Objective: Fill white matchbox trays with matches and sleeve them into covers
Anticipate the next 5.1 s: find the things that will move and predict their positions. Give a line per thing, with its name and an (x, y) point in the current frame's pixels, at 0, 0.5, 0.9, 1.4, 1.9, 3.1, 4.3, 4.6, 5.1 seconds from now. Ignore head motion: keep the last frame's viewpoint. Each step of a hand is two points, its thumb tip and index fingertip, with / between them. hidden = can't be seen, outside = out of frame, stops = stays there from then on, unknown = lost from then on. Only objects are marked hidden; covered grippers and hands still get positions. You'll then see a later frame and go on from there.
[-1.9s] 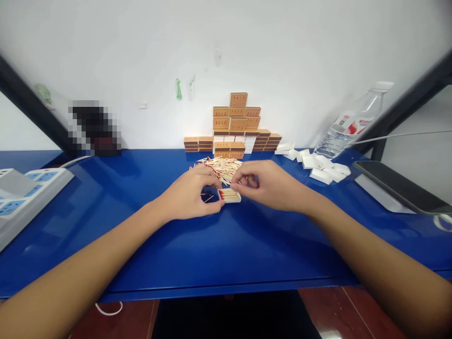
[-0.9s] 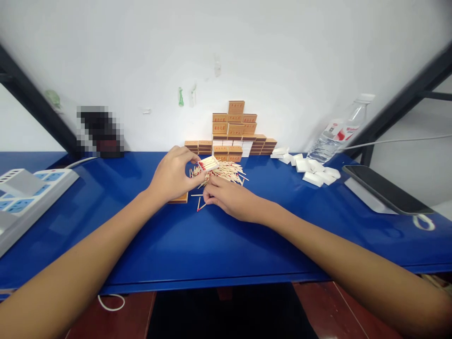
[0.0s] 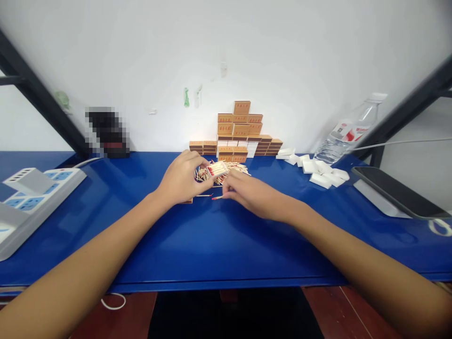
white matchbox tray filled with matches: (218, 169) (230, 182) (230, 183) (229, 182) (227, 181) (215, 163) (233, 198) stops
red-tipped match: (218, 198) (230, 182) hidden hidden hidden hidden hidden hidden hidden
red-tipped match: (203, 196) hidden hidden hidden hidden (206, 202) (231, 189) (232, 192) (231, 195)
left hand: (212, 176)/(209, 171) (222, 189)/(222, 181) (223, 190)/(222, 182) (222, 188)/(222, 182) (222, 187)/(222, 181) (211, 169)/(206, 165) (230, 206)/(225, 197) stops
right hand: (225, 192)/(227, 196) (237, 179)/(238, 182) (235, 182)/(236, 184) (237, 181)/(236, 184) (235, 182)/(227, 183) (205, 203)/(209, 202) (231, 188)/(236, 189) (233, 192)/(238, 194) (234, 197)/(236, 198)

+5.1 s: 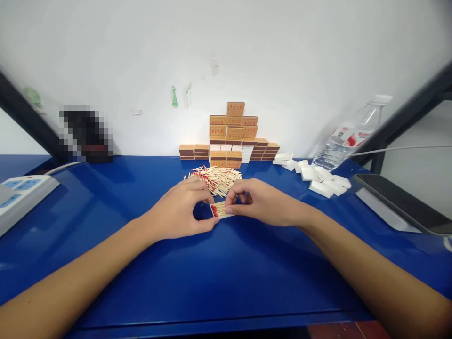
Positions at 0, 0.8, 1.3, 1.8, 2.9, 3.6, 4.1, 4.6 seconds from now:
white matchbox tray filled with matches: (222, 210) (224, 211) (224, 212) (225, 212) (225, 212) (225, 211) (225, 209) (224, 199)
left hand: (218, 219)/(214, 210) (219, 220)/(215, 211) (219, 219)/(214, 211) (218, 219)/(215, 211) (218, 221)/(214, 212) (218, 222)/(216, 212) (222, 218)/(216, 208) (220, 208)/(217, 200)
right hand: (226, 210)/(228, 211) (225, 210)/(227, 212) (227, 207)/(231, 212) (227, 207)/(231, 211) (223, 207)/(227, 209) (228, 192)/(237, 194) (262, 144)/(263, 150) unknown

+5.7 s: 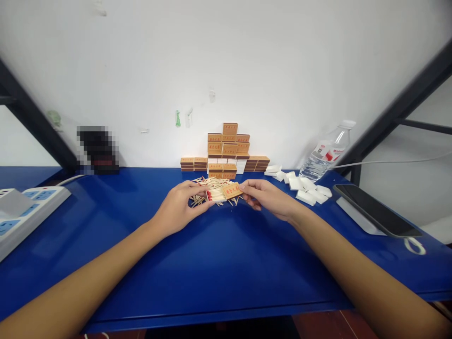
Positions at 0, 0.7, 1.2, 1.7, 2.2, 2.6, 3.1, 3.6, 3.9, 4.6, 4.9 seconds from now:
brown matchbox cover: (232, 190) (231, 187) (225, 194) (220, 202) (223, 200) (217, 198) (198, 156) stops
brown printed matchbox: (166, 213) (166, 213) (166, 213) (166, 213) (166, 213) (166, 213) (166, 213) (166, 213) (171, 213) (167, 196) (165, 194)
left hand: (212, 202)/(211, 192) (208, 196)/(209, 185) (213, 201)/(214, 188) (219, 214)/(220, 195) (221, 211)/(226, 196) (216, 203)/(217, 192) (196, 159)/(196, 160) (194, 161)/(192, 159) (175, 219)/(179, 202) (169, 203)/(169, 197) (170, 199)/(166, 192)
right hand: (235, 185)/(244, 194) (236, 181)/(230, 186) (230, 186)/(220, 190) (223, 197)/(214, 189) (224, 193)/(212, 197) (226, 191)/(215, 191) (237, 181)/(238, 194) (241, 178)/(245, 193) (246, 177)/(249, 189) (285, 165)/(283, 167) (275, 172)/(278, 162)

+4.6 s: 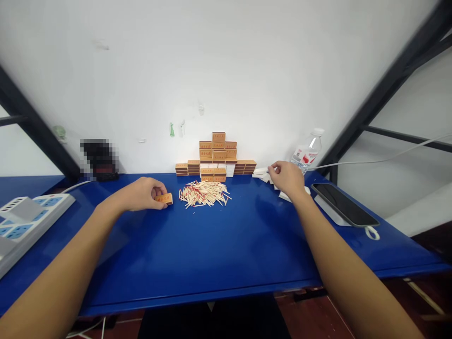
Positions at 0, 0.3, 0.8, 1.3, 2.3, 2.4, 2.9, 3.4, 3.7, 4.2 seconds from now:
white matchbox tray: (260, 172) (260, 172) (260, 173) (262, 180) (205, 232) (203, 232) (201, 224) (205, 221) (204, 221) (205, 217)
white matchbox tray: hidden hidden hidden hidden hidden hidden (245, 185) (247, 209) hidden hidden
brown matchbox cover: (251, 162) (251, 162) (251, 162) (254, 170) (250, 185) stops
left hand: (166, 206)/(165, 200) (166, 202)/(163, 197) (174, 196)/(168, 190) (175, 194)/(170, 191) (214, 245)/(210, 227) (211, 242)/(208, 225) (205, 232)/(199, 224) (205, 228)/(204, 220) (205, 227)/(204, 219) (207, 226)/(205, 211)
right hand: (269, 169)/(268, 171) (262, 176)/(264, 166) (262, 175)/(263, 175) (264, 179)/(265, 178) (235, 201)/(234, 202) (252, 182)/(253, 183) (254, 191)/(253, 192) (224, 198)/(227, 197) (221, 200)/(224, 201) (223, 201)/(226, 204)

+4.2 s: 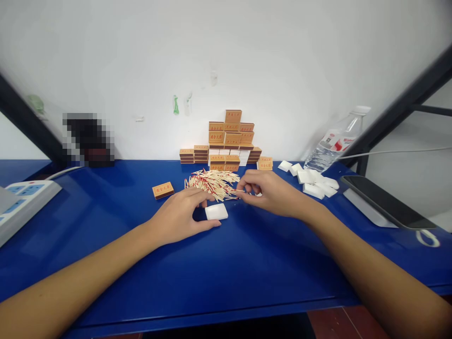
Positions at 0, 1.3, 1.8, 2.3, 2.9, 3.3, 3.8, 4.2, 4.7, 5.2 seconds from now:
small bunch of matches: (232, 193) (220, 216) (217, 218) (216, 219) (216, 218) (217, 218) (217, 219) (216, 218) hidden hidden
red-tipped match: hidden hidden (229, 212) (229, 210) (227, 204) (224, 205) (223, 203) (222, 201) (225, 217) (225, 218)
left hand: (219, 223)/(215, 204) (217, 222)/(210, 216) (215, 224)/(208, 213) (214, 224)/(206, 217) stops
right hand: (238, 193)/(242, 196) (232, 211)/(232, 215) (234, 199)/(233, 204) (234, 205)/(235, 210) (231, 206)/(228, 205) (226, 203)/(228, 207) (236, 205)/(242, 207) (222, 198)/(220, 203) (244, 181)/(249, 187) (252, 198)/(256, 201)

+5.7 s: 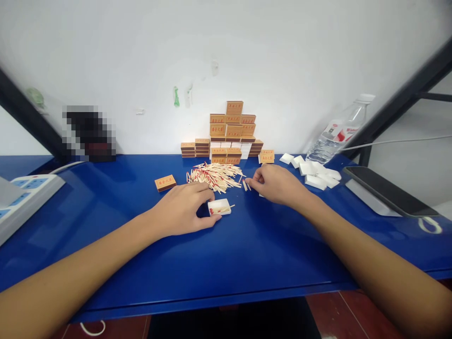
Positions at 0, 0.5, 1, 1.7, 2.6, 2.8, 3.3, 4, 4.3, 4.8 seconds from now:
small bunch of matches: (246, 185) (248, 185) (247, 186) (221, 206) stops
red-tipped match: hidden hidden hidden hidden hidden hidden hidden (230, 192) (225, 202) (219, 205)
right hand: (247, 180)/(259, 190) (247, 184)/(254, 192) (250, 185)/(257, 193) (220, 204)/(225, 208) (227, 204)/(228, 208) (226, 201)/(228, 207) (221, 189)/(225, 189) (233, 188)/(238, 192) (232, 201)/(236, 204) (226, 205)/(227, 209)

